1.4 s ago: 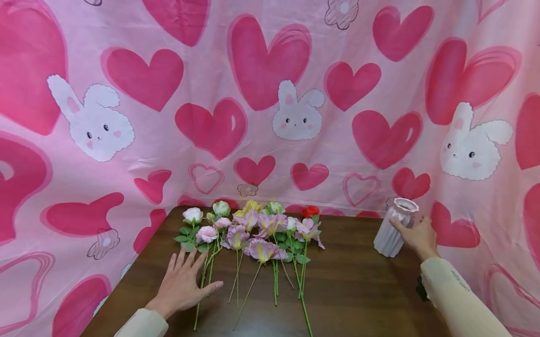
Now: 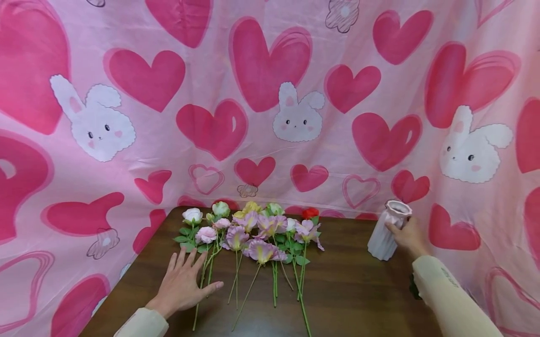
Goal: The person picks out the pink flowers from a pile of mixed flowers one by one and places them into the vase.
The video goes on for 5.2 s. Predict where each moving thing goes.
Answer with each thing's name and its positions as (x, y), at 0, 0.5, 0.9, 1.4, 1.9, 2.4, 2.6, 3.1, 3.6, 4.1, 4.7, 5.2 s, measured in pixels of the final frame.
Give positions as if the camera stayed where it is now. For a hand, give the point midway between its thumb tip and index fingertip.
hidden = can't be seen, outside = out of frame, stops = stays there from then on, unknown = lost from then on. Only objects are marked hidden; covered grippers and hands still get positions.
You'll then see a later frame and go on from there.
white ribbed vase: (388, 231) (377, 231) (367, 230) (357, 229) (347, 228) stops
right hand: (398, 221) (389, 223) (380, 222) (368, 219) (357, 219) (355, 219) (356, 219) (356, 223) (351, 237) (342, 250) (332, 261) (328, 267)

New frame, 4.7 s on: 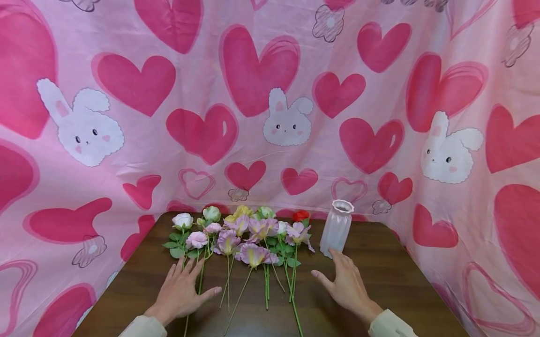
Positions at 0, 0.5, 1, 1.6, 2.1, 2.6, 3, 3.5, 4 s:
left hand: (209, 277) (205, 274) (195, 285) (192, 295) (190, 297) (187, 298) (187, 299) (186, 295) (189, 292)
right hand: (322, 262) (319, 268) (313, 274) (311, 278) (310, 278) unknown

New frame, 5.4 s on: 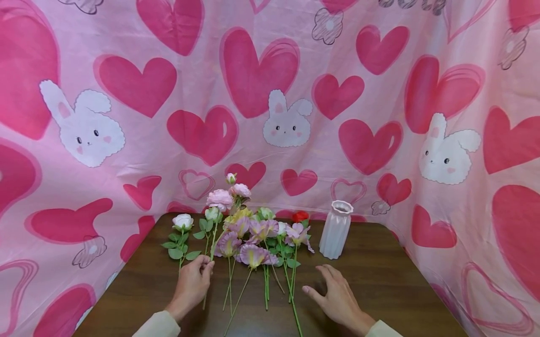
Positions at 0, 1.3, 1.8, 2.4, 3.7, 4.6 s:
pink rose sprig: (222, 209) (252, 206) (263, 206) (275, 209) (302, 217) (317, 223)
left hand: (211, 267) (237, 267) (246, 267) (254, 268) (275, 275) (283, 279)
right hand: (310, 281) (309, 283) (309, 283) (306, 281) (299, 278) (290, 271)

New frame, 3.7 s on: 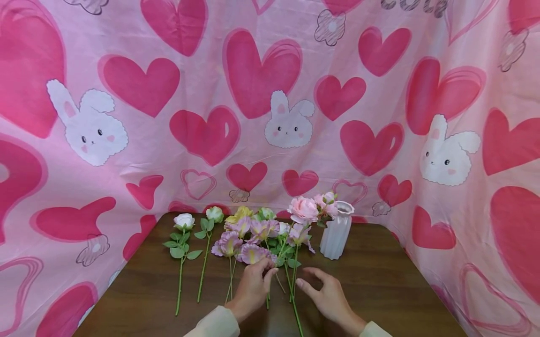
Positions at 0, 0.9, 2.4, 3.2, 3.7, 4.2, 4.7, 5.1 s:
pink rose sprig: (303, 217) (318, 224) (332, 232) (342, 220) (353, 208) (364, 197) (372, 190) (382, 179)
left hand: (276, 274) (284, 279) (290, 283) (280, 283) (269, 282) (259, 282) (254, 281) (252, 283)
right hand: (300, 278) (291, 271) (291, 271) (308, 262) (320, 251) (331, 237) (339, 227) (348, 216)

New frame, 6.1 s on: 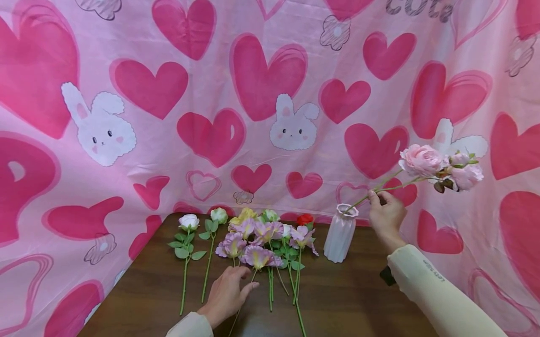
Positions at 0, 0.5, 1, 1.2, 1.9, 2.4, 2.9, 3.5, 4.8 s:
pink rose sprig: (419, 169) (406, 171) (379, 178) (372, 180) (362, 196) stops
left hand: (254, 284) (254, 285) (255, 285) (256, 285) (255, 285) (248, 286) (240, 280) (235, 281) (234, 277)
right hand: (373, 194) (370, 198) (357, 209) (353, 211) (349, 217) (343, 223) (340, 236) (335, 252) (324, 282)

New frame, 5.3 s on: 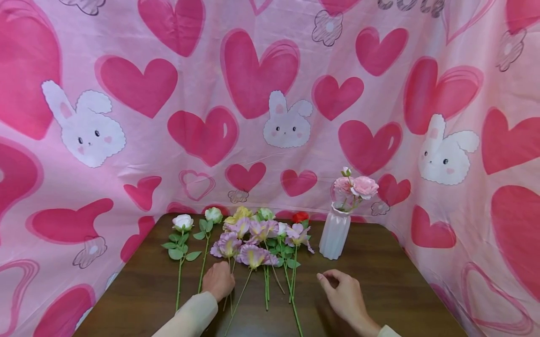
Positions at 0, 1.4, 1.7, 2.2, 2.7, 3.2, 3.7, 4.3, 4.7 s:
pink-purple ruffled flower: (228, 248) (226, 231) (230, 226) (241, 221) (255, 222) (264, 222) (273, 224) (283, 227) (290, 231)
left hand: (228, 282) (223, 265) (227, 261) (238, 259) (250, 257) (260, 258) (268, 260) (277, 266) (280, 269)
right hand: (319, 279) (318, 281) (319, 281) (320, 282) (318, 281) (313, 281) (309, 280) (302, 274) (298, 271)

